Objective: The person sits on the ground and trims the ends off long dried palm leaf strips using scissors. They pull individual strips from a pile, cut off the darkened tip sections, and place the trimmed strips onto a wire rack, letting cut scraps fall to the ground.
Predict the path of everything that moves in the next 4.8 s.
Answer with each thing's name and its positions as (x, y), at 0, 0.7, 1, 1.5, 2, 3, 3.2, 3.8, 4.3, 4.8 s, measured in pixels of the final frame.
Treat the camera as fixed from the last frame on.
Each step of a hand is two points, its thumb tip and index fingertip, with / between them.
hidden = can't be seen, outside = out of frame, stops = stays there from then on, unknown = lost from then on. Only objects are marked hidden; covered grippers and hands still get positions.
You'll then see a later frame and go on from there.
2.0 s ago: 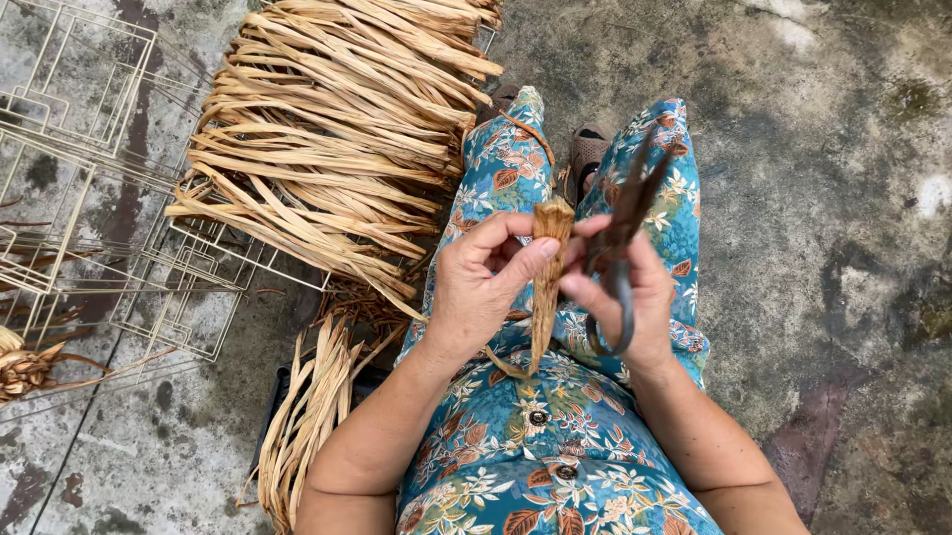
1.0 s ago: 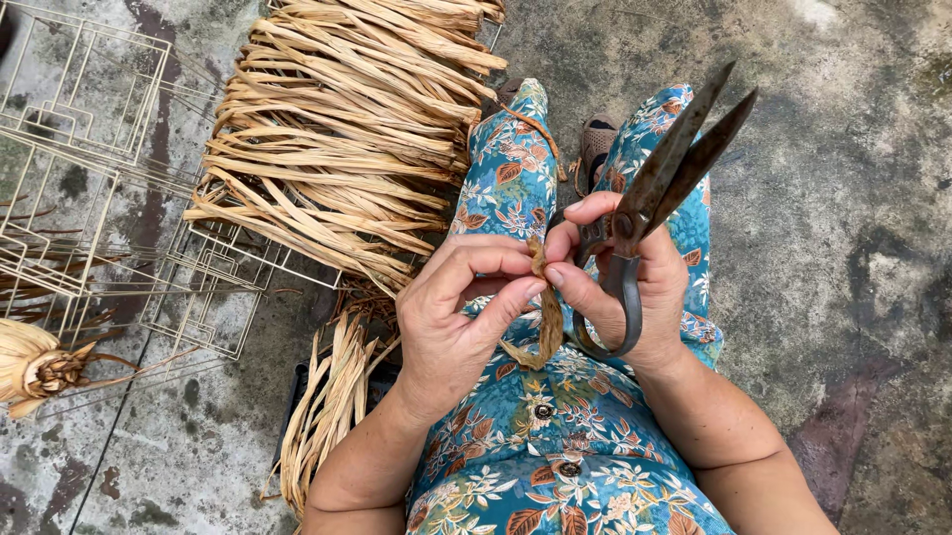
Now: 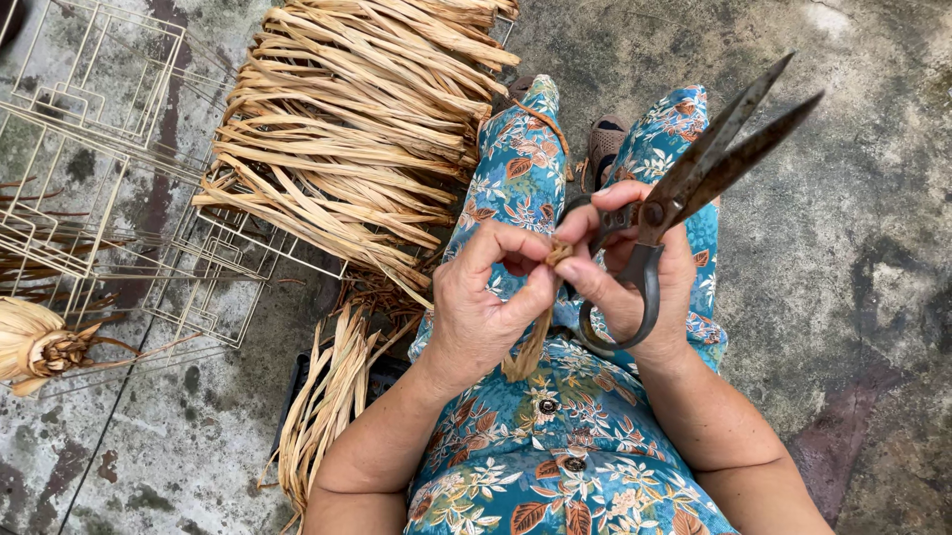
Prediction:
large dark metal scissors: (654, 217) (568, 250) (568, 258) (593, 249) (672, 207) (554, 252) (556, 247) (545, 229) (473, 289) (480, 291)
dried tan leaf strip: (519, 369) (499, 360) (498, 364) (496, 369) (502, 355) (416, 308) (416, 314) (431, 328) (390, 344) (309, 328)
left hand: (552, 265)/(538, 248) (522, 240)/(518, 231) (529, 243)/(525, 234) (531, 262)/(527, 246) (342, 274)/(332, 277) (435, 301)/(447, 267) (430, 302)/(443, 272) (491, 337)/(479, 304) (443, 343)/(429, 324) (223, 351)/(214, 342)
right hand: (564, 269)/(604, 201) (535, 312)/(558, 224) (536, 313)/(556, 244) (550, 278)/(574, 230) (631, 259)/(634, 229) (532, 297)/(539, 233) (538, 287)/(544, 243) (526, 254)/(528, 227) (469, 317)/(455, 268) (469, 315)/(460, 275)

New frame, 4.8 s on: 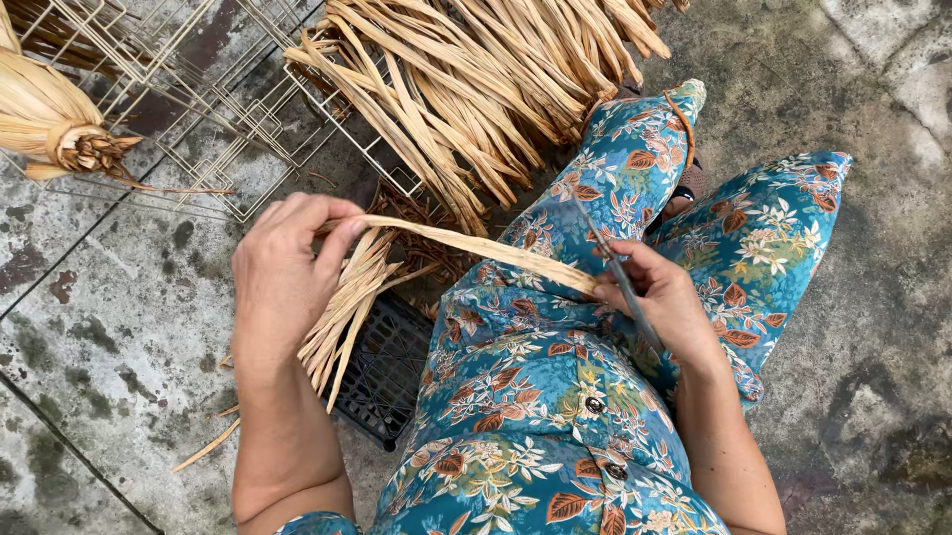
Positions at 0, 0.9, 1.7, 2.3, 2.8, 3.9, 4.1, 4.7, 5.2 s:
large dark metal scissors: (617, 270) (606, 211) (612, 224) (746, 203) (845, 243) (770, 267) (741, 269) (731, 276) (781, 265)
dried tan leaf strip: (446, 238) (60, 277) hidden hidden hidden hidden hidden hidden hidden
dried tan leaf strip: hidden hidden (377, 116) (512, 182) (562, 242) (611, 230) (604, 233) (610, 231) (609, 226)
left hand: (370, 226)/(363, 211) (89, 291)/(87, 284) (411, 140)/(414, 138) (522, 193)/(526, 180) (673, 285)/(685, 258) (717, 238)/(721, 225) (709, 230)/(708, 226) (727, 234)/(724, 230) (741, 272)/(749, 258)
right hand: (596, 290)/(600, 246) (579, 242)/(590, 201) (585, 252)/(595, 208) (679, 242)/(717, 187) (738, 265)/(786, 207) (701, 300)/(780, 223) (671, 317)/(750, 237) (673, 317)/(721, 250) (705, 292)/(754, 251)

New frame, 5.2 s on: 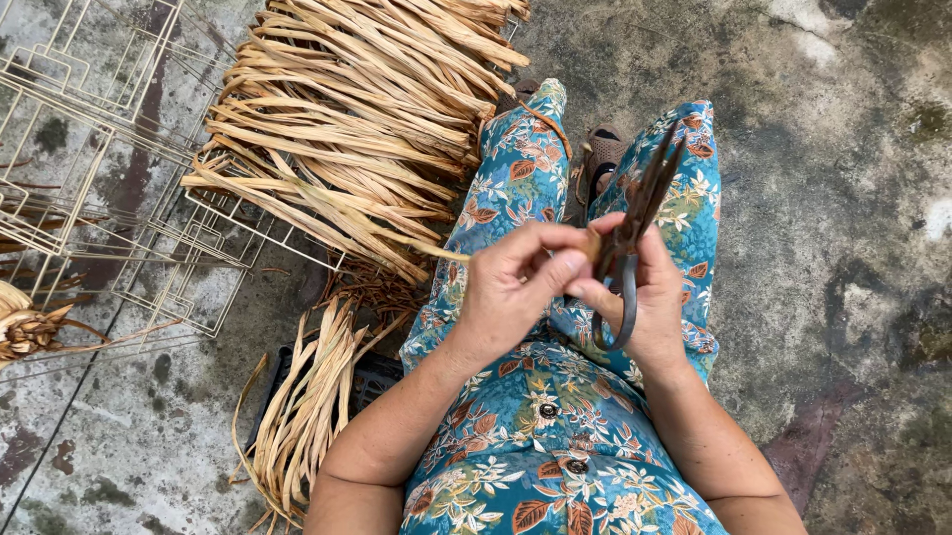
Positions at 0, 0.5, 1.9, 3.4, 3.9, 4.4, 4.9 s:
large dark metal scissors: (626, 238) (740, 210) (576, 249) (587, 237) (658, 202) (683, 202) (662, 202)
dried tan leaf strip: (458, 257) (497, 249) (417, 356) (435, 354) (433, 344) (71, 373) (173, 500)
left hand: (580, 261)/(583, 245) (370, 217)/(352, 207) (458, 277)/(482, 254) (476, 233)/(485, 205) (552, 338)/(548, 316) (79, 393)/(65, 375) (239, 386)/(210, 368)
right hand: (570, 285)/(601, 232) (677, 259)/(684, 223) (576, 295)/(556, 242) (580, 276)/(568, 241) (648, 232)/(637, 199) (688, 227)/(672, 204) (662, 234)/(649, 206)

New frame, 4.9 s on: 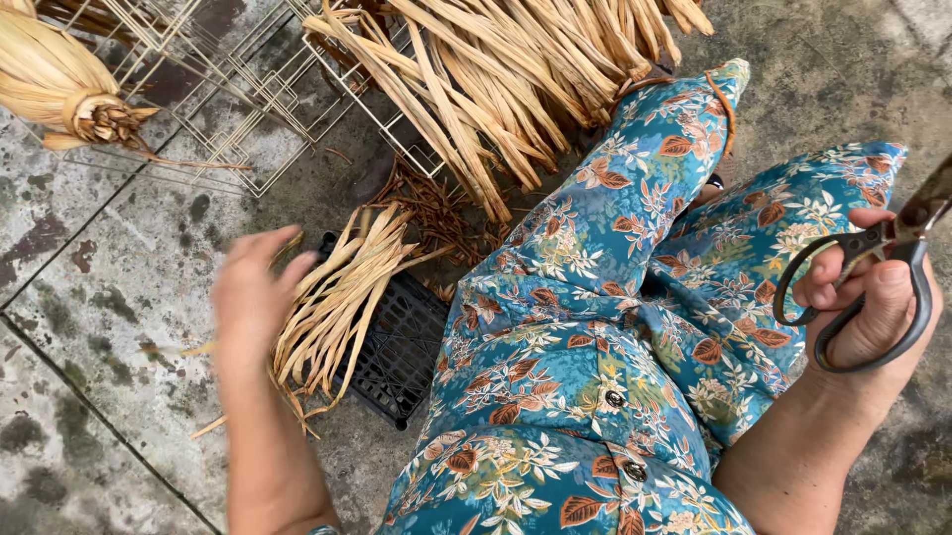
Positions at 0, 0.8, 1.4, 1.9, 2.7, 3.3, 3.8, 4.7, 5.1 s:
large dark metal scissors: (901, 235) (834, 220) (899, 229) (868, 240) (772, 261) (761, 272) (825, 273) (917, 279) (728, 265)
dried tan leaf strip: hidden (431, 87) (623, 226) (661, 249) (661, 266) (666, 278) (626, 277) (599, 317) (640, 329)
left hand: (314, 256)/(292, 226) (434, 86)/(431, 90) (603, 234)/(613, 223) (762, 264)/(801, 228) (748, 223)/(747, 212) (763, 234)/(754, 219) (745, 254)/(763, 219) (548, 160)/(566, 141) (646, 199)/(656, 169)
right hand: (898, 272)/(863, 234) (808, 250)/(795, 212) (814, 261)/(863, 205) (783, 267)/(829, 210) (700, 312)/(774, 228) (703, 306)/(760, 246) (759, 279)/(808, 244) (833, 275)/(922, 246) (685, 313)/(730, 243)

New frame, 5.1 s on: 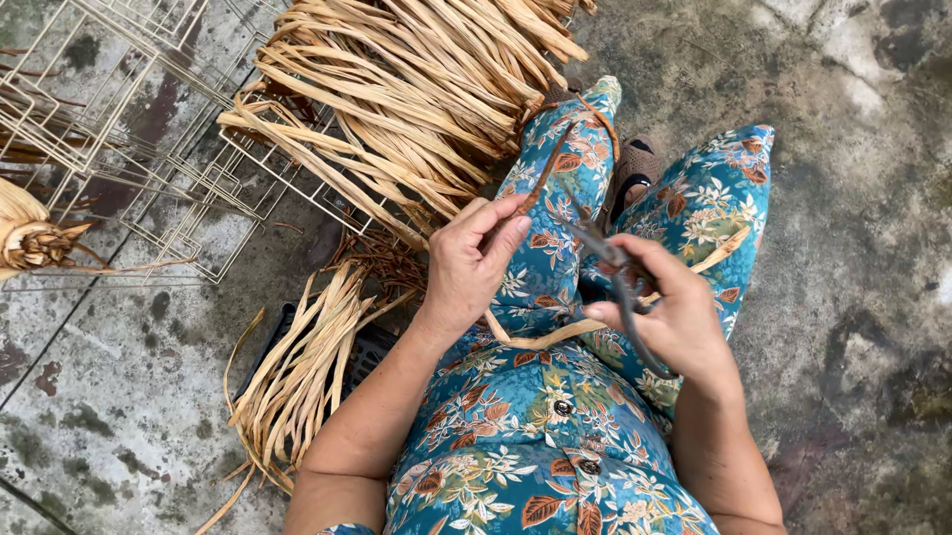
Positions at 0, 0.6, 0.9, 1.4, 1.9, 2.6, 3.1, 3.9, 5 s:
large dark metal scissors: (616, 262) (636, 265) (700, 229) (715, 228) (700, 222) (694, 213) (681, 218) (765, 209) (713, 213)
dried tan leaf strip: (521, 342) (538, 326) (538, 326) (496, 271) (184, 400) (263, 318) stops
dried tan leaf strip: hidden hidden hidden hidden hidden hidden (404, 196) (523, 261) (508, 263)
left hand: (523, 220)/(525, 193) (527, 214)/(491, 138) (574, 272)/(573, 234) (522, 268)/(525, 261) (231, 354)/(210, 337) (388, 219)/(391, 214) (435, 200)/(439, 191) (640, 257)/(646, 242) (632, 248)/(632, 227)
right hand: (590, 314)/(614, 242) (603, 293)/(616, 244) (665, 256)/(680, 217) (683, 249)/(692, 222) (670, 249)/(676, 226) (665, 242)/(673, 221) (651, 249)/(660, 205) (690, 249)/(713, 194) (662, 258)/(690, 191)

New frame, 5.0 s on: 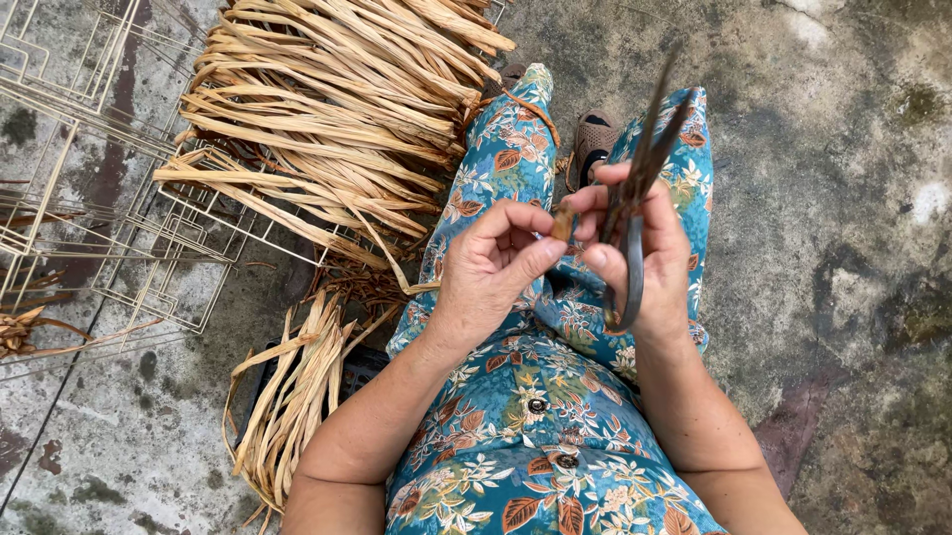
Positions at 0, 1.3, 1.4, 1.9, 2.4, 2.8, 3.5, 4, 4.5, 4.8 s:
large dark metal scissors: (628, 201) (560, 241) (560, 241) (577, 240) (558, 237) (551, 238) (565, 247) (593, 219) (746, 155) (585, 222)
dried tan leaf strip: (439, 285) (449, 284) (449, 284) (484, 293) (476, 307) (473, 299) (476, 288) (439, 274) (494, 258) (476, 289)
left hand: (557, 249)/(555, 227) (510, 218)/(512, 203) (500, 212)/(506, 197) (514, 225)/(513, 182) (505, 216)/(497, 180) (502, 215)/(492, 199) (521, 214)/(524, 202) (546, 232)/(549, 212) (413, 219)/(439, 241) (397, 153)/(416, 136)
right hand: (585, 255)/(605, 181) (529, 306)/(558, 217) (527, 305)/(558, 217) (532, 295)/(565, 205) (521, 298)/(557, 212) (514, 306)/(551, 213) (527, 289)/(556, 225) (550, 252)/(570, 205) (680, 201)/(689, 154) (557, 260)/(554, 217)

